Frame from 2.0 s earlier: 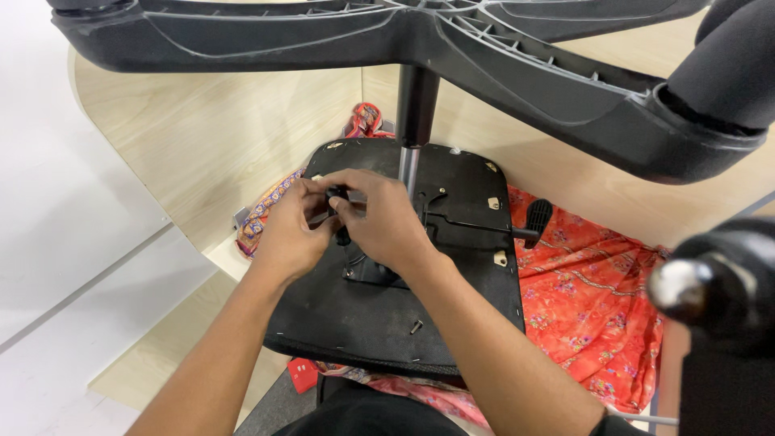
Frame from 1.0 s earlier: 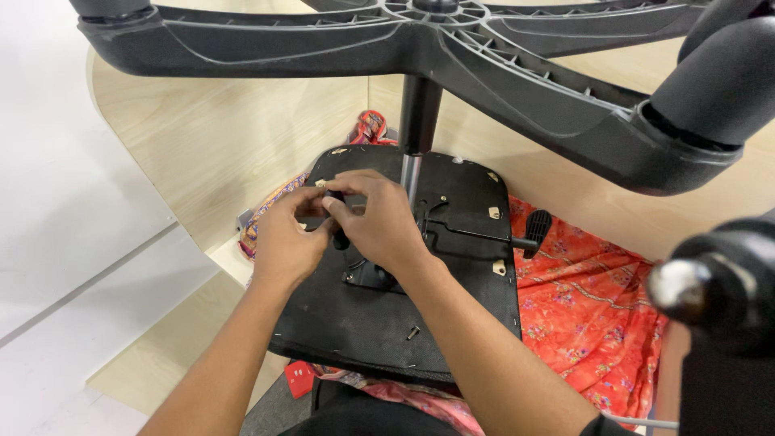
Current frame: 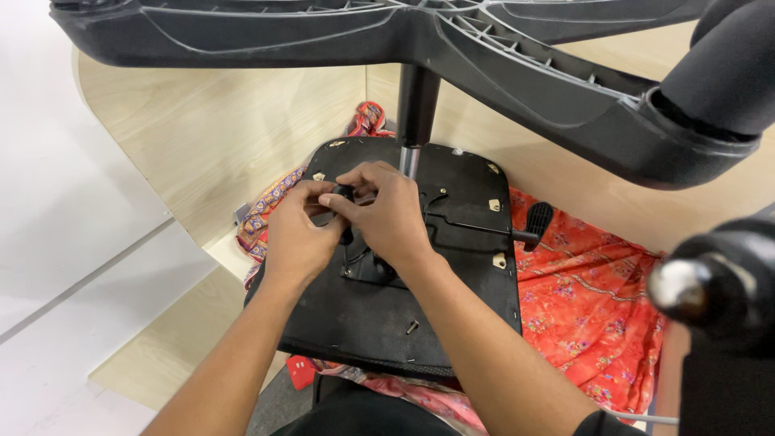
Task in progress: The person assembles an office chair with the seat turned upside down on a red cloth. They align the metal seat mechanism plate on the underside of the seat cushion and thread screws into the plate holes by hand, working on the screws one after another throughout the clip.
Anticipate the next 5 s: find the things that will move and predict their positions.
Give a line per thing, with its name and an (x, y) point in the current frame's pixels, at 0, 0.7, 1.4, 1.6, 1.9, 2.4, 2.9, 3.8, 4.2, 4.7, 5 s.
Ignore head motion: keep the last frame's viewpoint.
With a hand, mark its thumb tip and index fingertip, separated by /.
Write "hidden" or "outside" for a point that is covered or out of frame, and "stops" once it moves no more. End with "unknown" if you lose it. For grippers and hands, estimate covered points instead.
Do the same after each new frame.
left hand: (342, 212)/(327, 187) (346, 212)/(322, 188) (339, 211)/(324, 187) (333, 205)/(308, 169) (344, 214)/(328, 189) (354, 222)/(339, 196) (355, 218)/(342, 199) (341, 211)/(331, 189) (345, 211)/(319, 169) (341, 217)/(326, 192) (337, 208)/(321, 176)

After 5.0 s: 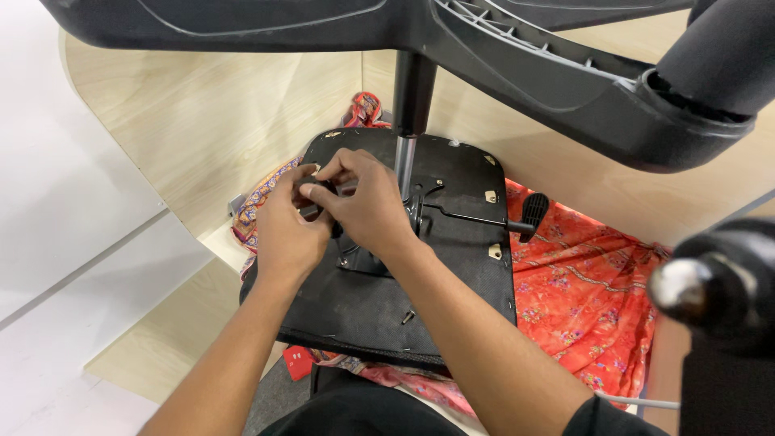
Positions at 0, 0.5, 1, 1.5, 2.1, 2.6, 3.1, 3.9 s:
left hand: (330, 202)/(313, 169) (342, 211)/(325, 189) (334, 210)/(318, 187) (337, 220)/(323, 193) (335, 211)/(324, 177) (341, 214)/(316, 172) (342, 209)/(327, 190) (345, 208)/(330, 188)
right hand: (310, 189)/(322, 182) (318, 190)/(324, 179) (315, 194)/(323, 179) (322, 197)/(333, 178) (322, 193)/(324, 170) (321, 193)/(333, 179) (330, 194)/(344, 182) (331, 196)/(346, 187)

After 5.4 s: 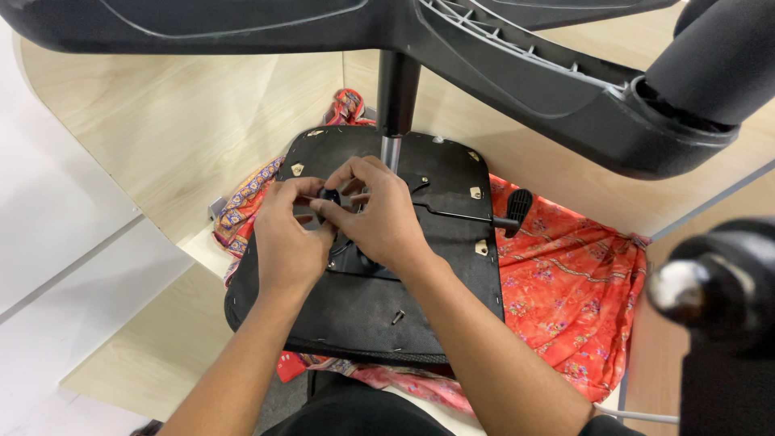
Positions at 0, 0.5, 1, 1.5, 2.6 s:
left hand: (332, 211)/(320, 181) (332, 209)/(310, 183) (328, 203)/(308, 184) (330, 201)/(313, 178) (332, 204)/(302, 170)
right hand: (319, 205)/(332, 189) (311, 200)/(322, 186) (312, 198)/(321, 183) (316, 197)/(322, 182) (307, 199)/(313, 184)

